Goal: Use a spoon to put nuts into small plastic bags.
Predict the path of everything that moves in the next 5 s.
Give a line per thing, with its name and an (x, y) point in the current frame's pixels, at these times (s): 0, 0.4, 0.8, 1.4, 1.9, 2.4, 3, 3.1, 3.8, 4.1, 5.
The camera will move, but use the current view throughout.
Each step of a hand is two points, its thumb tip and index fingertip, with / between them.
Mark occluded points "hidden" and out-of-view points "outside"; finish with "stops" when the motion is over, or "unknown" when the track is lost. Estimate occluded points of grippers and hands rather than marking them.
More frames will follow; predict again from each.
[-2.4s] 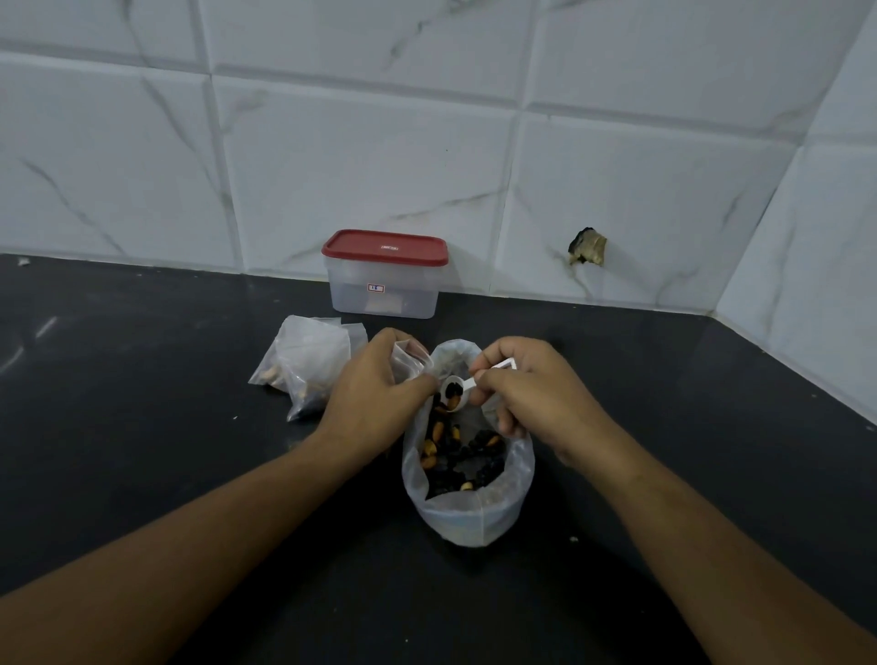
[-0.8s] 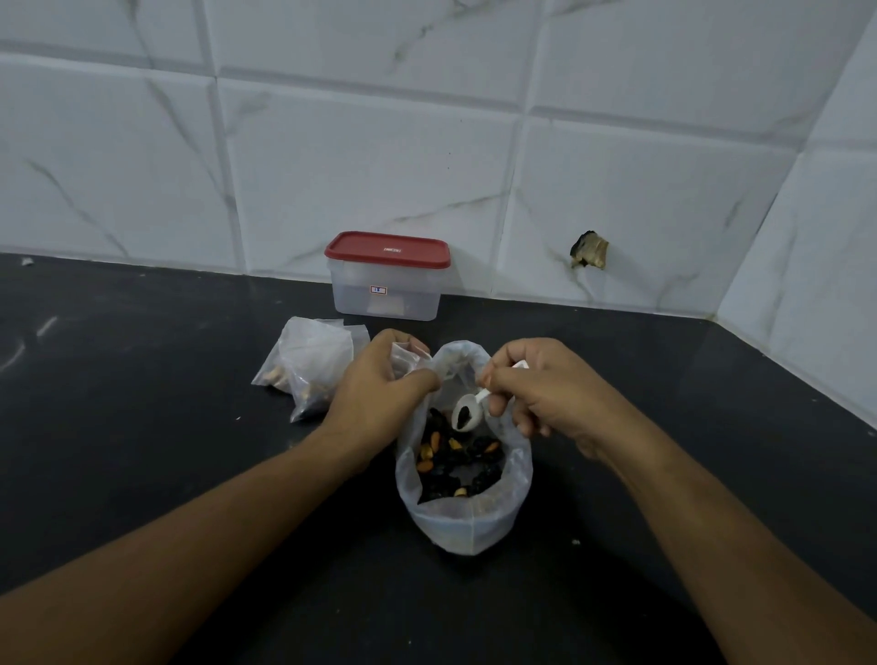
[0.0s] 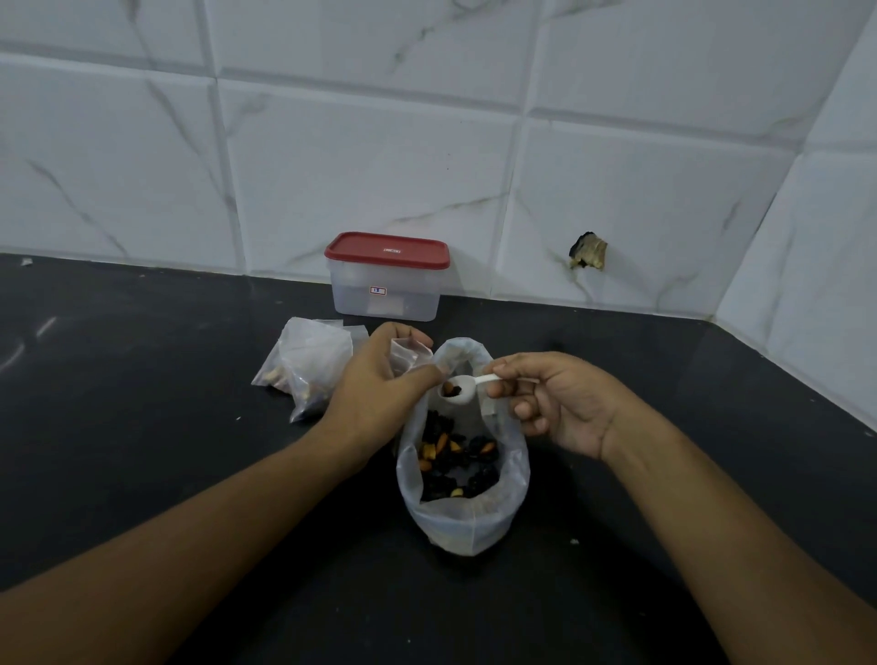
white plastic measuring spoon: (471, 384) (476, 336) (447, 369) (445, 360) (494, 373) (477, 397) (461, 402) (464, 403) (446, 355) (429, 366) (484, 400)
small clear zip bag: (408, 358) (415, 361) (419, 370) (419, 368) (416, 366) (416, 367) (414, 364) (414, 363) (418, 371) (419, 372) (427, 376)
left hand: (446, 360)/(430, 338) (463, 362)/(443, 341) (468, 382)/(444, 359) (457, 384)/(440, 356) (451, 378)/(438, 353) (452, 373)/(440, 352) (446, 371)/(435, 350) (446, 370)/(435, 349) (460, 381)/(441, 356) (455, 388)/(441, 359) (428, 310)/(452, 348)
right hand: (493, 374)/(478, 376) (511, 336)/(498, 330) (461, 370)/(449, 367) (466, 361)/(450, 357) (511, 359)/(499, 362) (488, 383)/(477, 388) (479, 388)/(472, 388) (484, 387)/(474, 388) (463, 363)/(452, 357) (465, 376)/(438, 372) (500, 384)/(510, 388)

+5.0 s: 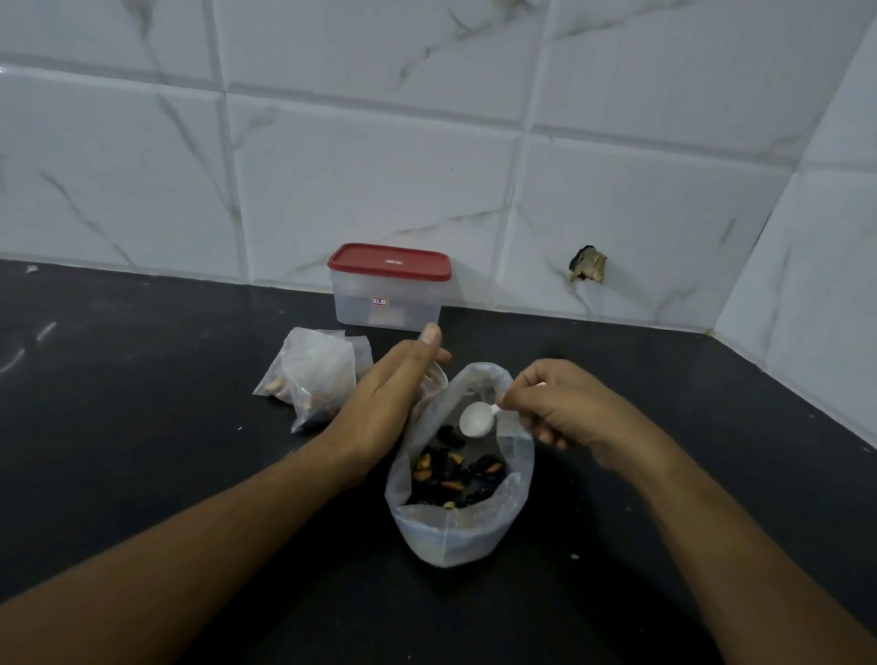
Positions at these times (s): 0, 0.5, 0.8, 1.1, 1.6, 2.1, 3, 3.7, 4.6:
white plastic measuring spoon: (486, 414) (504, 409) (509, 405) (502, 405) stops
small clear zip bag: (429, 388) (423, 396) (422, 401) (422, 406) (409, 386) (352, 413) (484, 344) (470, 364) (458, 365)
left hand: (430, 324)/(454, 360) (414, 344)/(449, 357) (416, 357)/(450, 357) (424, 355)/(432, 353) (389, 302)/(399, 315) (343, 274)/(358, 291) (437, 372)/(440, 359) (437, 339)/(441, 322) (426, 334)/(420, 339)
right hand: (501, 396)/(510, 400) (499, 405)/(546, 361) (502, 398)/(535, 363) (485, 359)/(510, 331) (434, 366)/(431, 364) (378, 379)/(369, 379) (513, 325)/(513, 328) (490, 335)/(492, 331) (485, 339)/(486, 335)

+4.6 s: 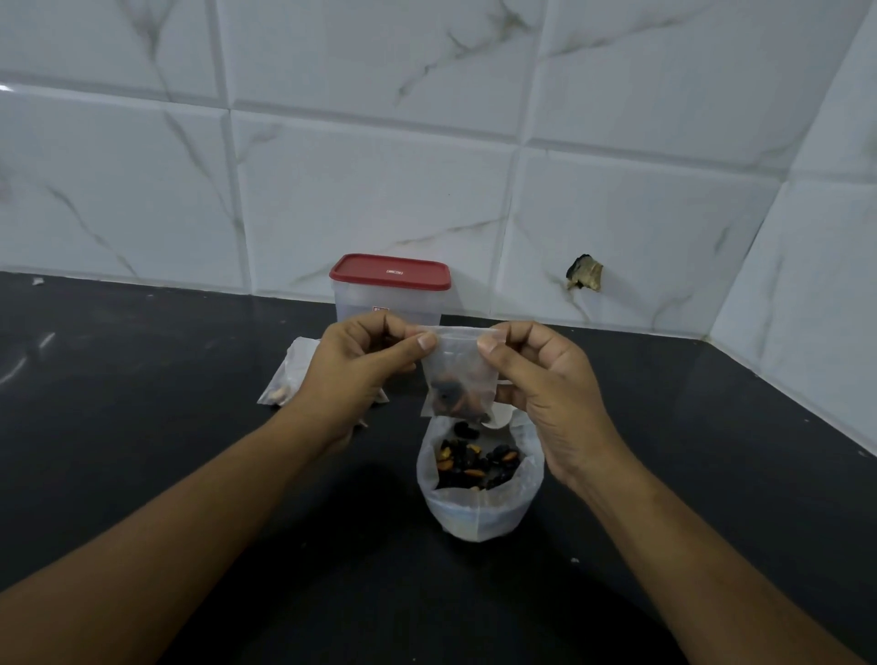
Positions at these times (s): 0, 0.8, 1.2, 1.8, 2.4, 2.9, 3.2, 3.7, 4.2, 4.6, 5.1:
small clear zip bag: (459, 373) (456, 395) (454, 397) (470, 401) (456, 378) (455, 385) (459, 385) (456, 386) (464, 372) (456, 400) (435, 369)
left hand: (427, 343)/(422, 348) (447, 360)/(447, 366) (449, 360)/(451, 359) (445, 364)/(443, 366) (431, 340)/(437, 345) (436, 349)/(440, 352) (436, 355)/(435, 357) (436, 354)/(435, 356) (427, 340)/(426, 343) (445, 360)/(447, 362) (417, 331)/(423, 340)
right hand: (485, 347)/(486, 343) (472, 359)/(466, 358) (465, 366)/(462, 363) (465, 364)/(464, 369) (492, 349)/(491, 350) (477, 358)/(478, 355) (480, 356)/(480, 350) (480, 356)/(484, 350) (490, 350)/(496, 344) (468, 365)/(468, 367) (475, 355)/(483, 361)

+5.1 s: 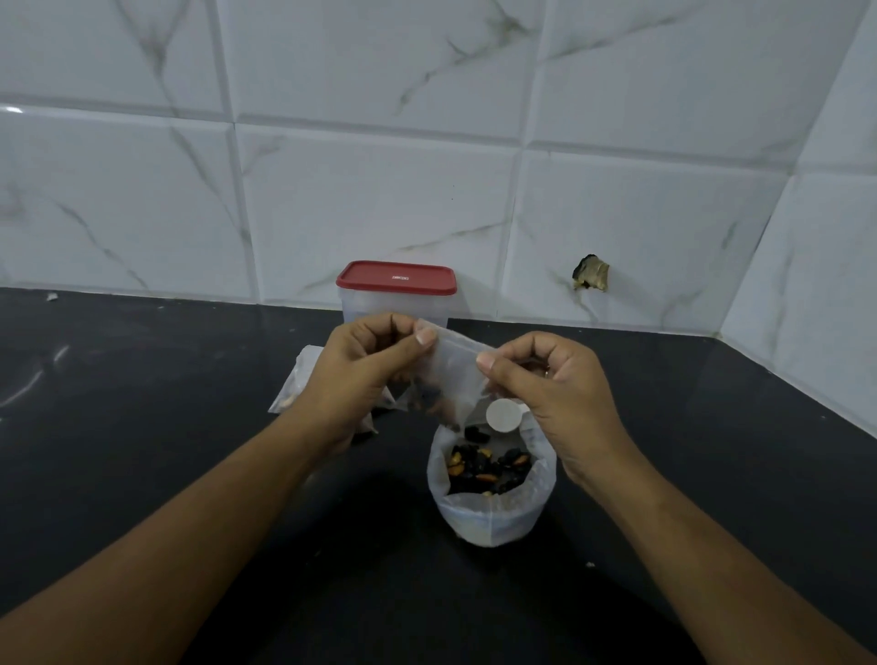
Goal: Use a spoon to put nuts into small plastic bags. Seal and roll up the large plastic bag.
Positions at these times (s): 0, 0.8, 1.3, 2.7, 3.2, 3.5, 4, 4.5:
white plastic measuring spoon: (510, 413) (510, 413) (510, 413) (522, 398) (530, 364) (517, 332) (488, 332) (477, 326)
small clear zip bag: (444, 376) (277, 384) (277, 399) stops
left hand: (425, 337)/(430, 346) (283, 340)/(299, 351) (365, 333)/(369, 323) (460, 412)/(468, 401) (457, 405)/(465, 394) (462, 343)/(465, 344) (467, 345)/(470, 347) (466, 351)/(471, 348)
right hand: (484, 360)/(492, 366) (445, 403)/(446, 402) (490, 386)/(492, 382) (553, 395)/(545, 397) (558, 370)/(553, 366) (527, 342)/(519, 343) (497, 334)/(494, 334) (478, 326)/(487, 328)

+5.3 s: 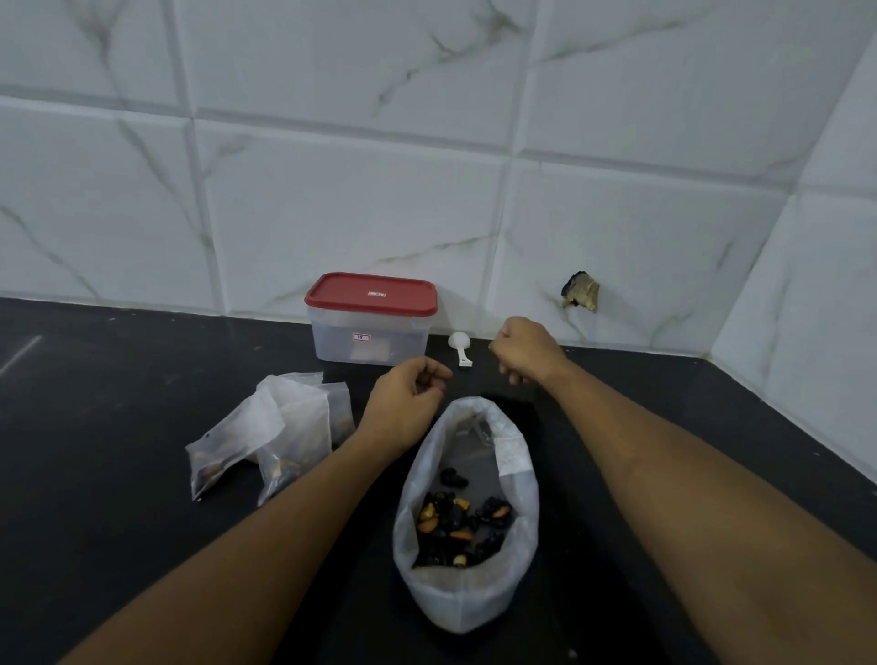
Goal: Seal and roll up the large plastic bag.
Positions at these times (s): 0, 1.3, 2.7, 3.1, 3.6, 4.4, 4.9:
large plastic bag of nuts: (466, 518) (481, 453) (461, 553) (480, 471) (463, 546) (459, 513) (464, 501)
left hand: (434, 389)/(449, 378) (440, 429)/(450, 469) (444, 571)/(452, 552) (463, 439)/(476, 477) (439, 522)/(438, 545) (431, 419)/(441, 441) (398, 427)/(409, 417)
right hand: (505, 351)/(502, 362) (528, 466)/(500, 470) (494, 549)/(489, 512) (510, 443)/(488, 423) (502, 520)/(498, 481) (494, 445)/(472, 454) (531, 429)/(534, 427)

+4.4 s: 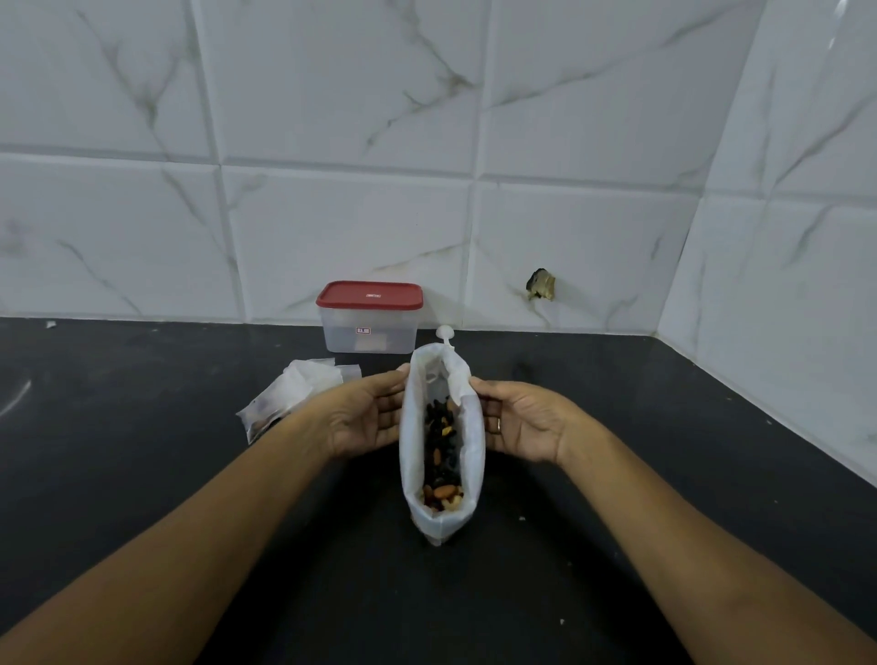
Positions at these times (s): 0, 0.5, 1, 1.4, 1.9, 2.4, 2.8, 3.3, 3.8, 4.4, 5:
large plastic bag of nuts: (443, 443) (447, 436) (444, 436) (444, 425) (438, 415) (439, 411) (442, 416) (441, 419) (440, 415) stops
left hand: (418, 373)/(427, 391) (395, 383)/(402, 375) (414, 446)/(422, 449) (426, 455)/(432, 418) (402, 433)/(395, 415) (395, 423)/(408, 417) (409, 417)/(405, 413) (402, 428)/(396, 393) (402, 363)/(405, 378) (392, 368)/(391, 366) (401, 394)/(400, 411)
right hand: (463, 388)/(451, 400) (493, 380)/(494, 378) (493, 440)/(476, 446) (477, 426)/(473, 419) (486, 421)/(485, 418) (496, 415)/(484, 415) (486, 409)/(482, 412) (494, 432)/(496, 413) (487, 371)/(476, 382) (506, 368)/(508, 375) (496, 414)/(486, 414)

